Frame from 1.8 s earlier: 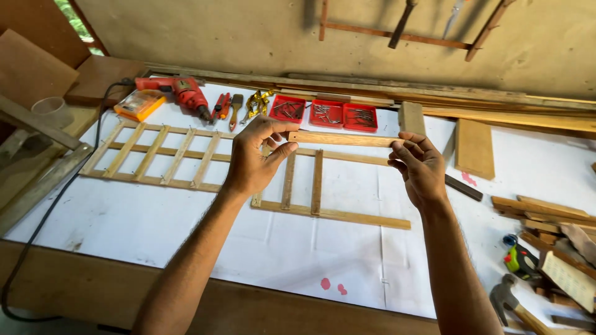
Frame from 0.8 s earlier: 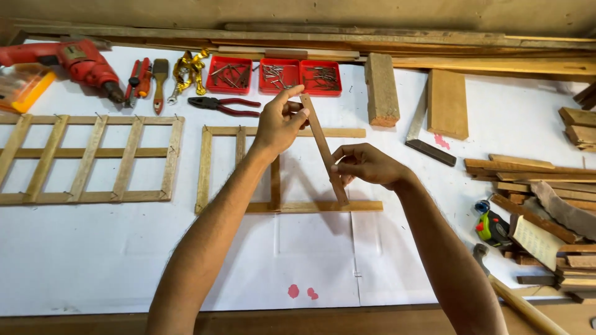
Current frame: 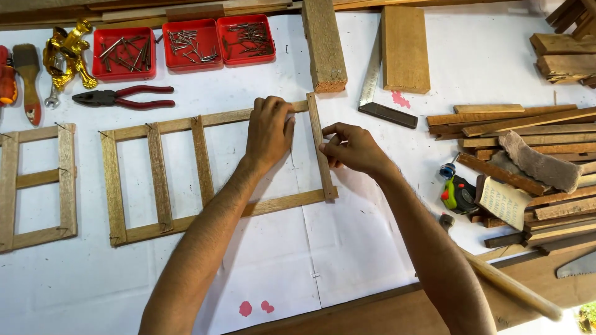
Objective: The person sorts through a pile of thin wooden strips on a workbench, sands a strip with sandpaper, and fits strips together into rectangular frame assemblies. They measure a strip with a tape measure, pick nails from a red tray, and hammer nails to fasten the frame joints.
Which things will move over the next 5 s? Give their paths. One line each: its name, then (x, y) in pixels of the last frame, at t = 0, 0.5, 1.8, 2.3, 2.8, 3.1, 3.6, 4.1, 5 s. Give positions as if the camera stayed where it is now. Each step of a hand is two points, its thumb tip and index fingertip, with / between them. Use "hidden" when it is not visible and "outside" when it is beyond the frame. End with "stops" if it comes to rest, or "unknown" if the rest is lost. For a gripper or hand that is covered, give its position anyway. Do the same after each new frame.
thin wooden strip with end holes: (320, 147) (322, 148) (333, 146) (329, 161) stops
folded sandpaper sheet: (503, 201) (503, 201) (503, 201) (503, 201) (503, 201) (488, 207) (534, 194) (481, 170) (246, 202)
left hand: (293, 120)/(291, 110) (292, 122)/(290, 116) (340, 160)/(323, 126) (343, 150)/(334, 128) (476, 204)/(474, 182) (474, 235)/(492, 206) (573, 216)/(568, 202) (545, 192)/(519, 172) (221, 232)/(228, 202)
right hand: (321, 147)/(323, 138) (325, 147)/(325, 139) (338, 136)/(337, 126) (366, 142)/(363, 125) (509, 201)/(509, 181) (507, 238)/(519, 199) (561, 219)/(561, 212) (553, 194)/(532, 182) (295, 211)/(274, 226)

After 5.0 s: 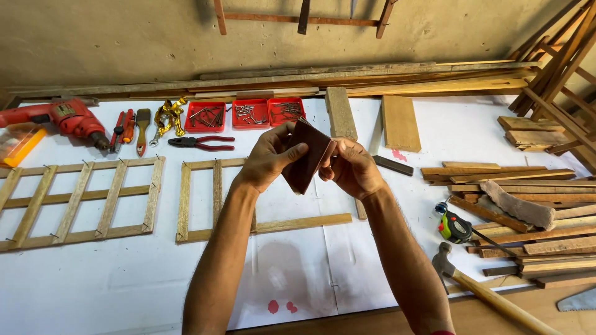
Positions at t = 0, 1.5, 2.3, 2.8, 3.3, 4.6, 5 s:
folded sandpaper sheet: (307, 155) (314, 142) (315, 153) (309, 155) (306, 159) (336, 167) (331, 175)
left hand: (304, 147)/(305, 140) (317, 147)/(306, 116) (314, 141)/(305, 134) (302, 142)/(294, 132) (308, 142)/(298, 133) (333, 177)/(326, 161) (331, 179)/(323, 155)
right hand: (343, 141)/(328, 155) (334, 127)/(338, 126) (322, 142)/(322, 140) (322, 147)/(316, 148) (314, 154)/(312, 144) (350, 183)/(344, 146) (343, 186)/(330, 167)

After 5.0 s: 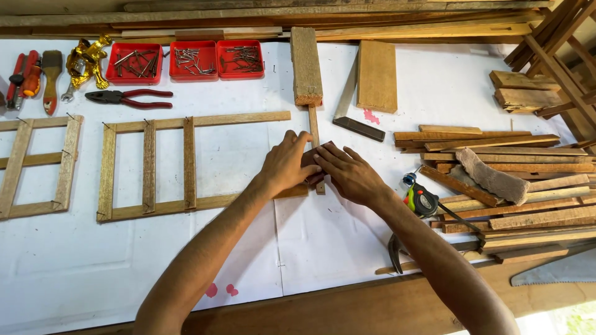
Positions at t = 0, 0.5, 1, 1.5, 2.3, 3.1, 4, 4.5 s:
folded sandpaper sheet: (317, 163) (315, 138) (316, 129) (330, 163) (320, 136) (326, 170) (321, 133) (327, 163)
left hand: (316, 170)/(308, 139) (312, 161)/(307, 137) (302, 142)/(309, 123) (318, 173)/(324, 156) (308, 146)/(318, 133) (310, 181)/(321, 167) (304, 142)/(315, 125) (313, 177)/(319, 160)
right hand: (330, 177)/(316, 154) (328, 150)/(314, 127) (329, 143)/(317, 117) (355, 171)/(332, 159) (337, 148)/(323, 133) (344, 182)/(328, 164) (340, 144)/(325, 124) (341, 176)/(329, 158)

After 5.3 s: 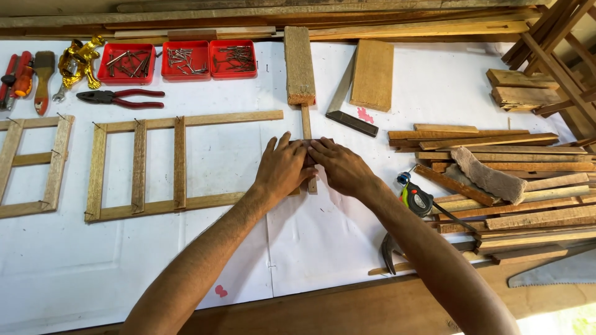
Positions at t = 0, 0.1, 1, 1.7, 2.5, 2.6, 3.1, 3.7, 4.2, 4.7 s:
folded sandpaper sheet: (309, 154) (310, 163) (306, 143) (312, 156) (297, 137) (279, 141) (139, 173) (15, 222) (22, 241) outside
left hand: (317, 176)/(302, 150) (313, 180)/(305, 158) (315, 169)/(300, 136) (306, 166)/(296, 151) (279, 141)/(274, 142) (249, 140)/(244, 142) outside outside outside outside
right hand: (327, 163)/(310, 146) (329, 172)/(312, 155) (324, 154)/(308, 137) (327, 164)/(312, 145) (312, 143)/(306, 137) (291, 143)/(288, 136) (105, 169)/(119, 189) outside outside (20, 197)/(38, 191)

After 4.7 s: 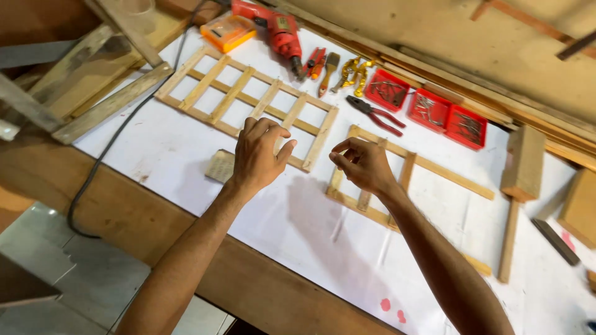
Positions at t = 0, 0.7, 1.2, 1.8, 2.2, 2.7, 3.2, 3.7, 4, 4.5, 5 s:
thin wooden strip with end holes: (509, 240) (509, 240) (520, 232) (525, 238) (577, 216) (584, 197) (563, 192) (549, 211) (523, 233) (498, 229) (496, 224)
left hand: (293, 143)/(286, 136) (509, 204)/(502, 195) (526, 230)/(531, 217) (519, 223)/(522, 208) outside/(595, 196) outside (577, 175)/(582, 171) (561, 187)/(559, 177) (522, 212)/(521, 194) (491, 208)/(494, 195) (488, 207)/(491, 190)
right hand: (332, 155)/(334, 155) (568, 222)/(564, 225) (536, 229)/(539, 231) (535, 234)/(540, 235) (572, 226)/(594, 221) (568, 214)/(577, 202) (549, 217)/(563, 207) (550, 219)/(559, 215) (527, 234)/(530, 233) (502, 228)/(506, 231) (499, 223)/(502, 225)

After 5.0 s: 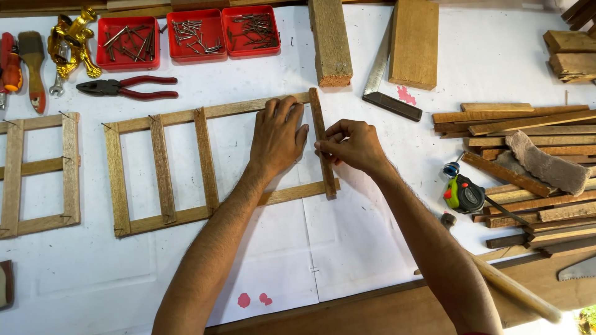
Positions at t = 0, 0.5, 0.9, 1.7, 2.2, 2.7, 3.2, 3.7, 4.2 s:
thin wooden strip with end holes: (322, 142) (321, 141) (322, 144) (324, 154) stops
green and black tape measure: (464, 195) (464, 195) (464, 195) (464, 195) (464, 195) (448, 187) (467, 186) (344, 165) (363, 176)
left hand: (306, 129)/(299, 108) (306, 134)/(293, 106) (308, 135)/(295, 106) (271, 162)/(260, 136) (395, 168)/(397, 145) (440, 212)/(460, 176) (474, 225)/(490, 175) (326, 215)/(321, 157) (222, 220)/(208, 217)
right hand: (320, 144)/(328, 140) (319, 143)/(326, 137) (320, 145)/(327, 139) (317, 147)/(326, 128) (435, 190)/(440, 161) (452, 216)/(472, 185) (476, 224)/(491, 183) (330, 212)/(333, 167) (345, 196)/(344, 187)

